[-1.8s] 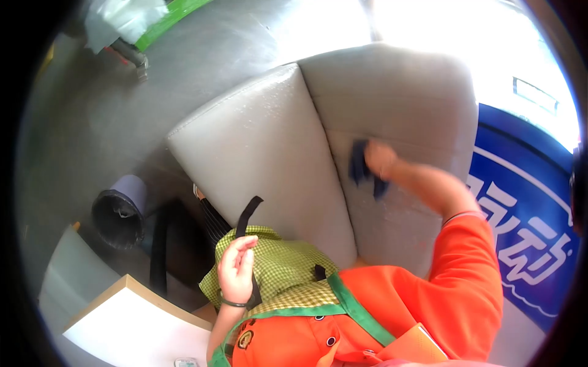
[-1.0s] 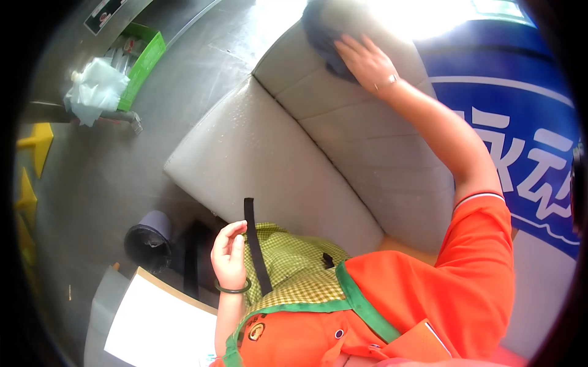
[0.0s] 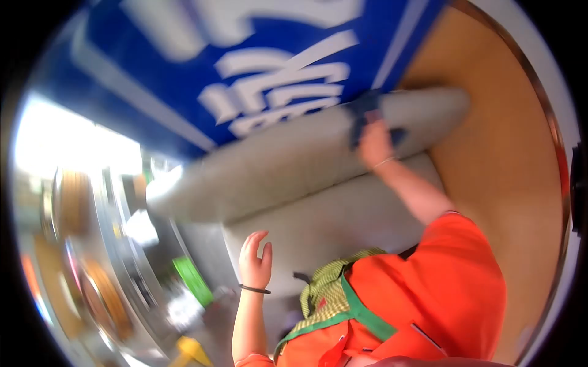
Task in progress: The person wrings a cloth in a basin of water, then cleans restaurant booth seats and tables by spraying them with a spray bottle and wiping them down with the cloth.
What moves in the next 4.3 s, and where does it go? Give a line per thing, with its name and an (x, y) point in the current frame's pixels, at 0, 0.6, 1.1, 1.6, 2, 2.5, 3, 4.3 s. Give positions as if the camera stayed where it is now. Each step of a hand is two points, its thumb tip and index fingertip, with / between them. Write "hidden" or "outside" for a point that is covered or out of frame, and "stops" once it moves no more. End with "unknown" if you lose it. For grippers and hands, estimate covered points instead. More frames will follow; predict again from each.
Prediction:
dark blue cloth: (365, 117) (434, 105) (418, 129) (414, 142) (391, 158) (407, 158) (363, 176) (382, 170)
left hand: (268, 245)/(265, 235) (303, 157)/(304, 112) (300, 159)/(302, 111) (295, 159)/(294, 111) (297, 159)/(300, 110) (287, 157)/(294, 112) (299, 155)/(305, 111) (317, 153)/(320, 115)
right hand: (361, 142)/(364, 133) (434, 117)/(442, 106) (427, 129)/(419, 122) (409, 137)/(419, 138) (387, 157)/(391, 154) (406, 159)/(410, 159) (383, 161)/(381, 164) (385, 162)/(385, 163)

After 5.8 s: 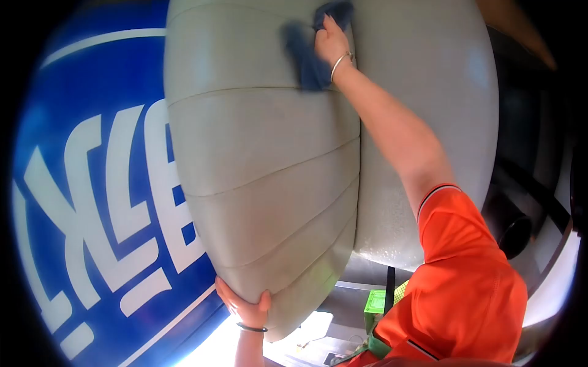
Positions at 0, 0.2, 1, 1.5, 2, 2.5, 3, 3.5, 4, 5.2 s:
dark blue cloth: (311, 51) (268, 176) (252, 182) (274, 333) (302, 194) (364, 273) (372, 210) (421, 97) (434, 145) (375, 28)
left hand: (269, 291)/(217, 279) (269, 292)/(219, 279) (258, 291)/(216, 278) (284, 344)/(254, 342) (282, 330)/(248, 327) (282, 329)/(248, 325) (283, 335)/(250, 330) (280, 336)/(248, 332) (243, 222)/(173, 199) (226, 203)/(156, 183)
right hand: (320, 36)/(310, 31) (260, 209)/(244, 198) (268, 214)/(245, 193) (296, 338)/(283, 340) (304, 210)/(306, 191) (379, 278)/(365, 279) (364, 232)/(363, 230) (425, 99)/(413, 85) (434, 134)/(436, 130) (367, 65)/(362, 65)

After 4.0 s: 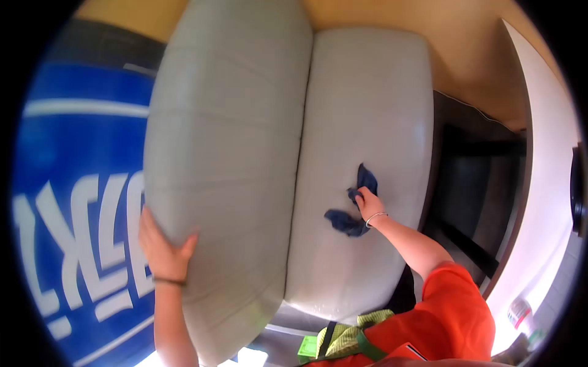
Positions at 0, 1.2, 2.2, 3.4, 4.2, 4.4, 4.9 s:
dark blue cloth: (356, 204) (323, 103) (300, 311) (327, 265) (334, 234) (329, 221) (312, 234)
left hand: (190, 242)/(147, 214) (181, 226)/(136, 200) (233, 366)/(208, 361) (230, 351)/(213, 359) (230, 349)/(214, 356) stops
right hand: (356, 195)/(359, 191) (309, 135)/(305, 134) (301, 331)/(298, 332) (299, 250)/(297, 245) (322, 252)/(312, 250) (296, 223)/(292, 216) (293, 258)/(288, 255)

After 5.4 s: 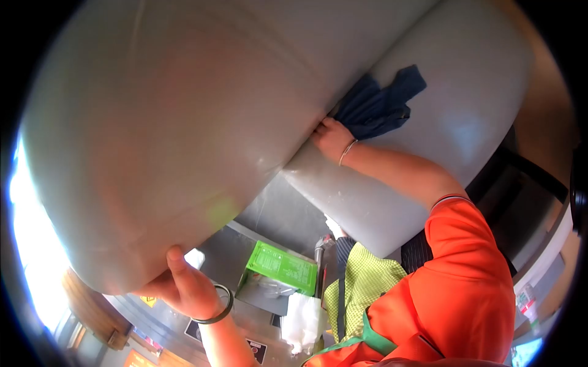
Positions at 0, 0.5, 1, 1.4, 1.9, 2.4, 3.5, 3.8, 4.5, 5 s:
dark blue cloth: (375, 106) (334, 135) (327, 227) (380, 98) (423, 118) (396, 110) (504, 17) (531, 80) (531, 75) (442, 159)
left hand: (170, 249)/(116, 254) (171, 245)/(117, 254) (179, 253)/(124, 263) (182, 256)/(126, 270) (163, 340)/outside unknown
right hand: (320, 139)/(317, 136) (281, 178)/(280, 174) (346, 182)/(329, 183) (383, 97)/(380, 85) (437, 126)/(433, 122) (397, 135)/(393, 122) (509, 26)/(507, 20) (533, 82)/(534, 78) (536, 82)/(536, 78) (449, 178)/(447, 171)

